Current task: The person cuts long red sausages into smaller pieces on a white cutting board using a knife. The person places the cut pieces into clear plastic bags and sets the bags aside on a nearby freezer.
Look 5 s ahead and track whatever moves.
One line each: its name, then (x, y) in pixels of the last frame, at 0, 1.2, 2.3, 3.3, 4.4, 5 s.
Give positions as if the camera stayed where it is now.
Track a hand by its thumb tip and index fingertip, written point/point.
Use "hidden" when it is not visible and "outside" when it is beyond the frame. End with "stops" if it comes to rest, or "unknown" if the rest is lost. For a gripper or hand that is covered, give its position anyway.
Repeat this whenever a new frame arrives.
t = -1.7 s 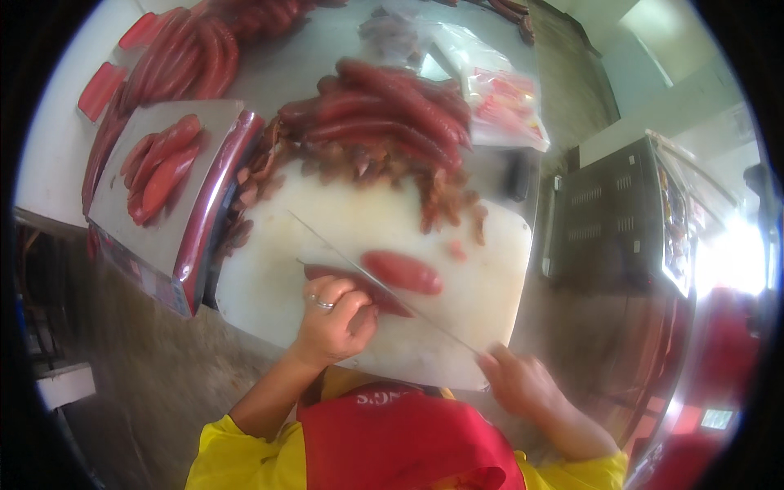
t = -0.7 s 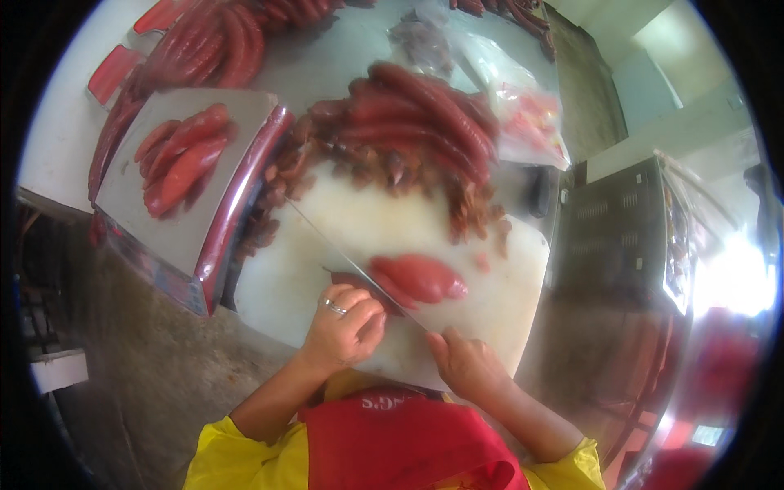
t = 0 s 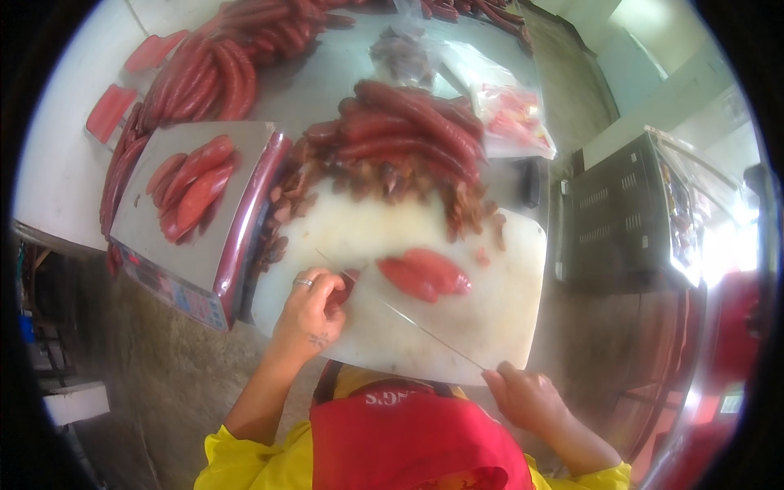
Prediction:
long knife with wooden handle: (423, 328) (460, 362) (464, 230) stops
clear plastic bag with red and yellow label: hidden hidden hidden (509, 114) (514, 158) (300, 272)
red sausage length: (342, 288) (382, 301) hidden hidden hidden hidden
left hand: (330, 305)/(338, 288) (357, 307)/(355, 298) (451, 274)/(414, 218) (388, 302)/(368, 273) (397, 281)/(400, 265) (366, 300)/(356, 279)
right hand: (481, 375)/(499, 381) (528, 411)/(551, 412) (519, 170)/(520, 167) (492, 148)/(494, 140) (523, 132)/(515, 132) (413, 217)/(407, 200)

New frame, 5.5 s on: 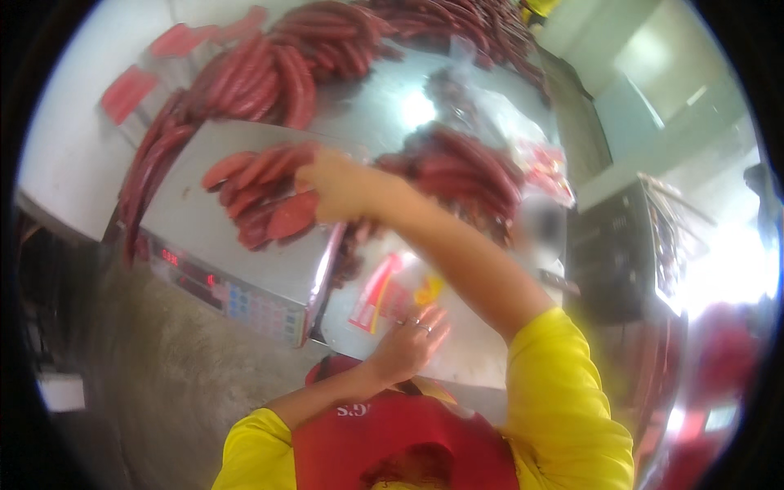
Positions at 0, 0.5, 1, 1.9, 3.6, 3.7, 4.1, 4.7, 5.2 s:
clear plastic bag with red and yellow label: (394, 292) (388, 290) (420, 298) (429, 296) (413, 305) (413, 306) (402, 302) (404, 289) (415, 291)
red sausage slice: (294, 214) (471, 273) (466, 340) (424, 303) (404, 310) (403, 311) (395, 310) hidden hidden
left hand: (439, 338)/(444, 323) (430, 336)/(431, 320) (432, 338)/(436, 328) (436, 341)/(437, 339) (436, 361)/(441, 324) (436, 362)/(442, 326) (434, 354)/(433, 313) (443, 331)/(432, 293) (445, 334)/(436, 297)
right hand: (325, 220)/(309, 196) (462, 289)/(473, 274) (477, 344)/(471, 333) (452, 350)/(452, 333) (441, 354)/(435, 344) (441, 353)/(437, 342) (418, 346)/(416, 322) (454, 271)/(452, 262) (322, 177)/(307, 158)

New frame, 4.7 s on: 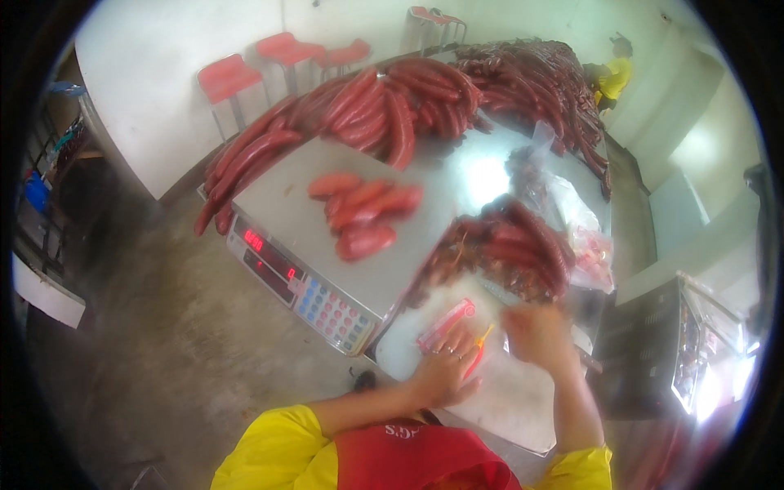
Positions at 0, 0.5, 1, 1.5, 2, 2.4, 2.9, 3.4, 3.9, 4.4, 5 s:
red sausage slice: (394, 201) (388, 208) (403, 186) (529, 386) (521, 374) (511, 380) hidden hidden hidden hidden hidden
red sausage slice: hidden hidden hidden (390, 201) (390, 201) (390, 201) (390, 201) (390, 201) (370, 196) (499, 285) hidden
left hand: (480, 378)/(478, 343) (479, 381)/(480, 347) (475, 381)/(484, 346) (484, 371)/(489, 347) (474, 364)/(476, 334) (486, 379)/(493, 346) (487, 384)/(494, 344) (493, 400)/(487, 334) (499, 405)/(492, 340) (490, 381)/(491, 351) (486, 365)/(497, 339)
right hand: (505, 325)/(505, 317) (413, 220)/(403, 199) (399, 203)/(415, 184) (522, 404)/(533, 387) (515, 394)/(520, 375) (503, 393)/(504, 377) (474, 361)/(474, 354) (509, 363)/(518, 357) (379, 203)/(373, 191) (509, 296)/(512, 290) (466, 358)/(470, 345)

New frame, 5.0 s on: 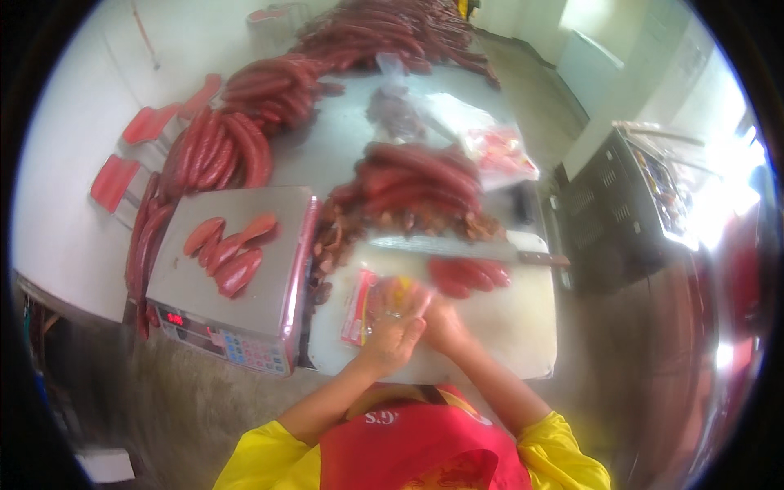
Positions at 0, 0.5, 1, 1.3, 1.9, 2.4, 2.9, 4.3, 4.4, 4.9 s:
clear plastic bag with red and yellow label: (386, 309) (392, 304) (395, 320) (394, 311) (396, 317) (392, 324) (395, 308) (393, 314) (392, 313) (383, 322)
red sausage slice: (202, 235) (202, 235) (199, 228) (405, 260) hidden hidden hidden hidden hidden hidden
red sausage slice: (239, 272) (239, 272) (239, 272) (239, 272) (239, 272) (236, 281) (238, 290) hidden hidden hidden
left hand: (421, 324)/(424, 291) (459, 341)/(426, 290) (456, 360)/(426, 305) (464, 348)/(436, 302) (448, 342)/(440, 307) (455, 348)/(433, 306) (456, 356)/(451, 322) (442, 339)/(430, 300) (444, 338)/(431, 299) (454, 344)/(433, 303)
right hand: (408, 322)/(406, 308) (367, 264)/(371, 266) (204, 237)/(207, 222) (424, 268)/(416, 228) (444, 342)/(437, 331) (236, 281)/(227, 266) (239, 305)/(235, 275) (433, 338)/(426, 326) (431, 337)/(426, 325) (220, 275)/(233, 254)

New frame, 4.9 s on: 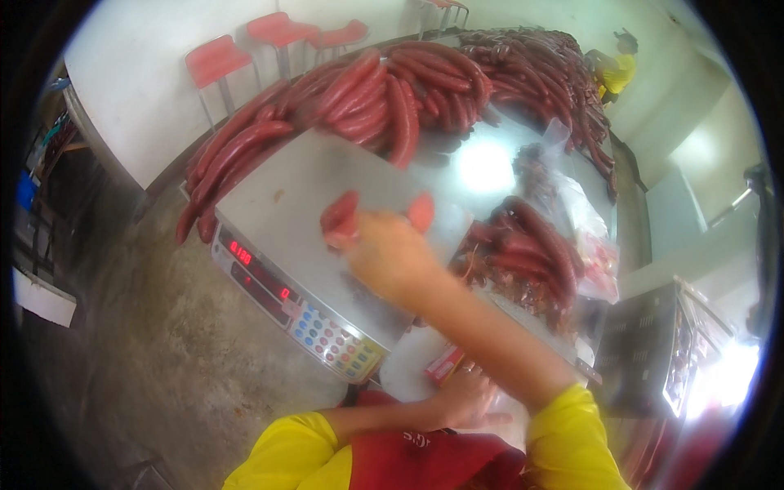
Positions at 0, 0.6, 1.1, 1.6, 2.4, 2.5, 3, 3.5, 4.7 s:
clear plastic bag with red and yellow label: (456, 365) (478, 366) (478, 363) (478, 361) (477, 363) (474, 363) (473, 362) (472, 362) (449, 373)
red sausage slice: (344, 235) (378, 351) hidden hidden hidden hidden hidden hidden hidden
red sausage slice: (420, 212) (420, 212) (420, 212) (420, 212) (545, 398) (527, 405) hidden hidden hidden
red sausage slice: (396, 235) (396, 235) (396, 235) (396, 235) (396, 235) (396, 235) (396, 235) (435, 250) hidden
red sausage slice: (339, 209) (339, 209) (339, 209) (339, 209) (339, 209) (339, 209) (339, 209) (339, 209) (313, 234)
left hand: (508, 412)/(507, 370) (483, 407)/(489, 377) (497, 395)/(507, 365) (503, 398)/(510, 366) (503, 402)/(509, 372) (506, 402)/(512, 371) (510, 401)/(512, 370) (502, 412)/(508, 385) (514, 403)/(511, 370)
right hand: (339, 246)/(360, 230) (388, 383)/(392, 361) (494, 393)/(496, 380) (522, 338)/(526, 331) (549, 400)/(552, 391) (532, 409)/(533, 401) (519, 379)/(524, 382) (436, 267)/(441, 256) (301, 232)/(319, 216)

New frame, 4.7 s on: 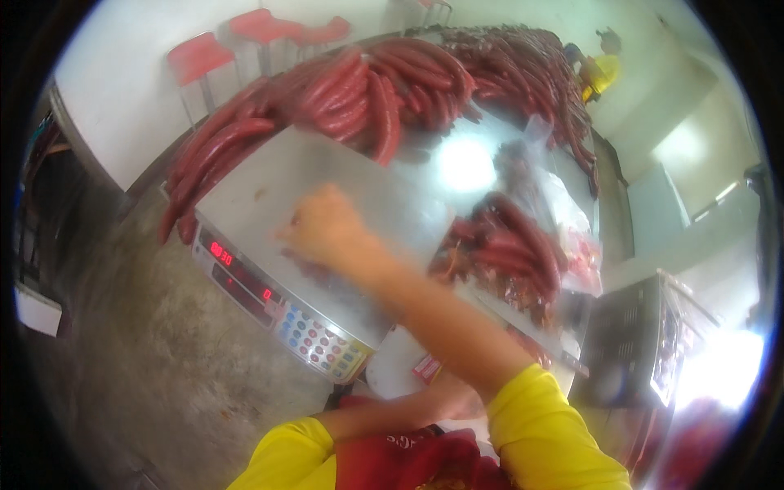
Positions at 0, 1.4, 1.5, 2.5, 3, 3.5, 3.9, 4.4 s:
clear plastic bag with red and yellow label: (435, 370) (445, 352) (445, 351) (443, 347) (442, 341) (482, 403) outside (610, 454)
red sausage slice: (294, 233) (486, 386) (485, 384) hidden hidden hidden hidden hidden
left hand: (503, 398)/(497, 365) (459, 353)/(470, 324) (457, 352)/(470, 324) (469, 349)/(478, 325) (479, 348)/(486, 332) (493, 348)/(489, 343) (601, 470)/(605, 469) (608, 448)/(608, 443)
right hand: (282, 231)/(300, 215) (500, 398)/(494, 385) (499, 396)/(492, 384) (472, 354)/(464, 348) (473, 358)/(467, 355) (488, 440)/(490, 438) (621, 480)/(619, 487) (617, 456)/(616, 449)

